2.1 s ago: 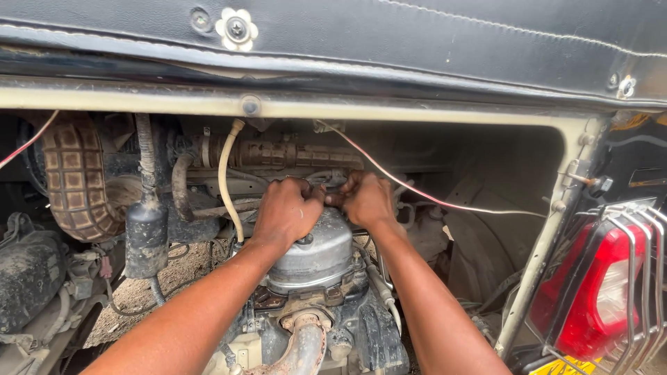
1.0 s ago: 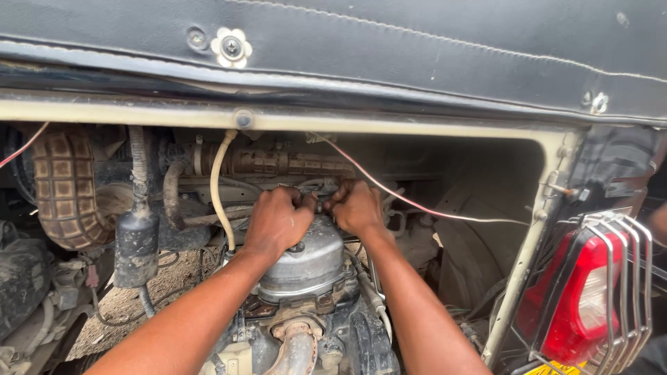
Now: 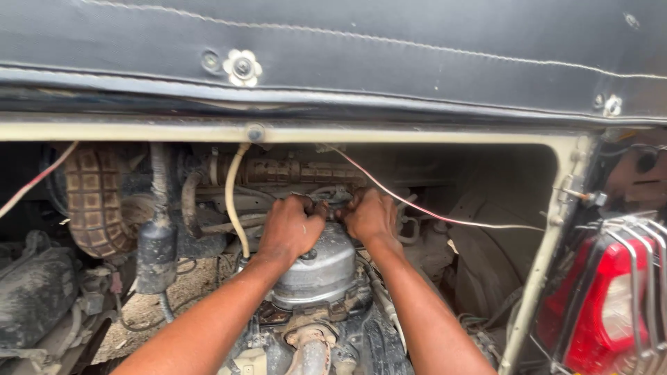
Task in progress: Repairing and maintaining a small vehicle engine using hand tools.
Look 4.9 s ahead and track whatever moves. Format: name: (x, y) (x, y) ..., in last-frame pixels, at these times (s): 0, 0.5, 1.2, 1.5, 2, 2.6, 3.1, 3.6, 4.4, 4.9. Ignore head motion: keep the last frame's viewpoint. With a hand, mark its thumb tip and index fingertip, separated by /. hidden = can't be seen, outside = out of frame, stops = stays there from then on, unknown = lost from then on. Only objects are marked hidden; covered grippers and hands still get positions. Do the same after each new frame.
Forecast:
silver ring spanner: hidden hidden (374, 256) (399, 273) (394, 282) (394, 277) (391, 281) (407, 298) (387, 370) outside
slim metal socket extension: hidden hidden (249, 251) (249, 251) (249, 251) (249, 251) (249, 251) (303, 276) (322, 275) (321, 270)
left hand: (324, 205)/(314, 218) (319, 206)/(311, 217) (312, 205)/(306, 210) (310, 205)/(306, 211) (310, 208)/(306, 216) (310, 207)/(308, 214) (328, 216)/(321, 214) (351, 235)/(353, 222) (366, 237)/(367, 222) (362, 240)/(369, 223)
right hand: (337, 211)/(353, 208) (333, 209)/(350, 206) (339, 196)/(354, 198) (351, 218)/(365, 220) (349, 226)/(358, 226) (341, 229)/(362, 224) (340, 230)/(363, 227) (360, 222)/(376, 229) (370, 271)/(376, 279) (339, 303)/(344, 304)

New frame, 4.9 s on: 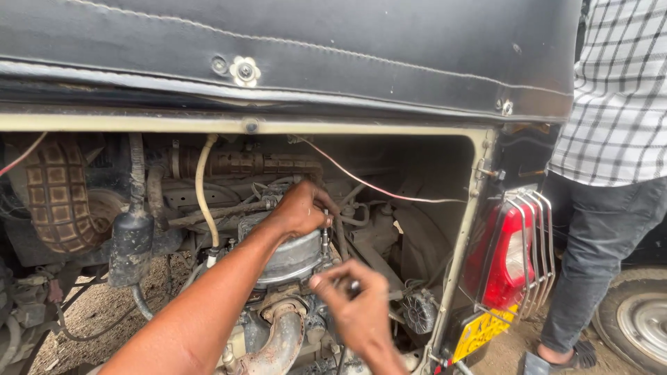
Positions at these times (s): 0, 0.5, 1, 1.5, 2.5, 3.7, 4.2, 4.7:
silver ring spanner: (346, 339) (358, 318) (369, 248) (356, 235) (360, 277) (361, 279) (375, 301) (374, 206)
slim metal socket extension: (325, 233) (323, 247) (321, 241) (321, 240) (321, 229) (323, 239) (320, 235) (320, 248)
left hand: (332, 226)/(337, 211) (336, 223)/(335, 212) (332, 225)/(334, 217) (335, 219)/(330, 213) (328, 221)/(334, 211) (335, 230)/(331, 216) (330, 224)/(334, 215) (331, 237)/(330, 198)
right hand: (321, 277)/(325, 278) (367, 258)/(357, 257) (339, 233)/(342, 234) (323, 237)/(339, 212) (320, 254)/(335, 218) (321, 259)/(333, 228) (358, 231)/(353, 249) (334, 210)/(336, 207)

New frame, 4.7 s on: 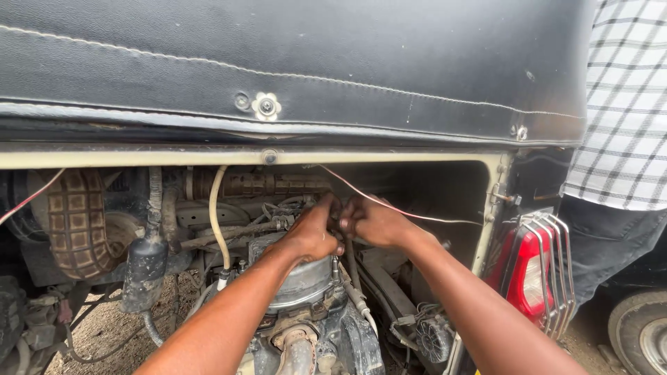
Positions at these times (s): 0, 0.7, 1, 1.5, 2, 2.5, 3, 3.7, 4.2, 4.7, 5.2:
silver ring spanner: (386, 221) (380, 217) (378, 215) (375, 212) (381, 218) (398, 248) (388, 215) (410, 236) (382, 219) (414, 240) (332, 206)
left hand: (341, 251)/(341, 212) (349, 252)/(337, 207) (345, 252)/(334, 207) (351, 253)/(336, 207) (352, 255)/(338, 216) (345, 241)/(336, 207) (349, 254)/(336, 210) (344, 243)/(340, 206) (345, 249)/(341, 208) (349, 247)/(343, 204) (264, 207)/(275, 200)
right hand: (345, 224)/(347, 221) (343, 243)/(350, 246) (348, 220)/(356, 226) (352, 236)/(350, 233) (350, 238)/(350, 235) (345, 239)/(351, 230) (351, 231)/(353, 234) (349, 223)/(362, 218) (351, 229)/(351, 240) (340, 229)/(356, 232) (266, 195)/(275, 192)

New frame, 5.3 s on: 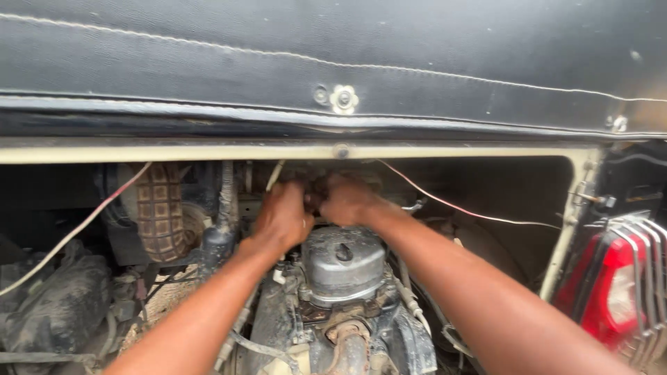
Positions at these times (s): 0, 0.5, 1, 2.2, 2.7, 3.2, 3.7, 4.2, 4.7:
silver ring spanner: (370, 203) (351, 209) (377, 220) (379, 234) (377, 235) (377, 239) (377, 244) stops
slim metal socket extension: hidden hidden hidden (294, 258) (291, 223) (293, 239) stops
left hand: (307, 209)/(312, 197) (299, 234)/(294, 225) (298, 231)/(294, 218) (297, 222)/(298, 211) (288, 236)/(283, 223) (305, 216)/(291, 207) (300, 215)/(300, 212) (303, 217)/(300, 213) (306, 220)/(302, 216)
right hand: (308, 197)/(313, 191) (311, 222)/(304, 211) (323, 209)/(327, 204) (328, 214)/(334, 206) (327, 214)/(335, 205) stops

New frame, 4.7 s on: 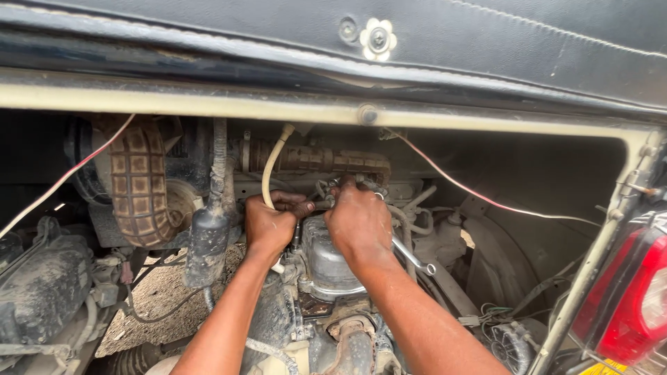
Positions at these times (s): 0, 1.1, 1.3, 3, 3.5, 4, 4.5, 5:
silver ring spanner: (390, 236) (390, 237) (391, 235) hidden hidden hidden (403, 215) (374, 221)
left hand: (309, 206)/(304, 201) (310, 211)/(302, 203) (300, 208)/(297, 200) (299, 206)/(297, 202) (309, 203)/(304, 199) (298, 201)/(300, 197) (293, 200)/(294, 195) (292, 205)/(294, 198)

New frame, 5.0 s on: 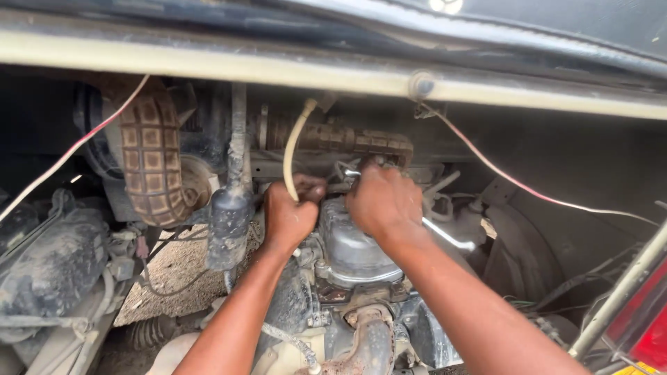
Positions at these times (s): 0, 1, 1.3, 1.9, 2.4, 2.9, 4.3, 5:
silver ring spanner: (410, 214) (402, 207) (403, 208) (405, 211) (404, 211) (404, 212) (413, 194) (383, 190)
right hand: (356, 193)/(369, 182) (352, 197)/(359, 179) (350, 199)/(360, 183) (356, 196)/(361, 180) (353, 198)/(362, 176) (350, 200)/(363, 183) (337, 168)/(348, 154) (317, 189)/(325, 190)

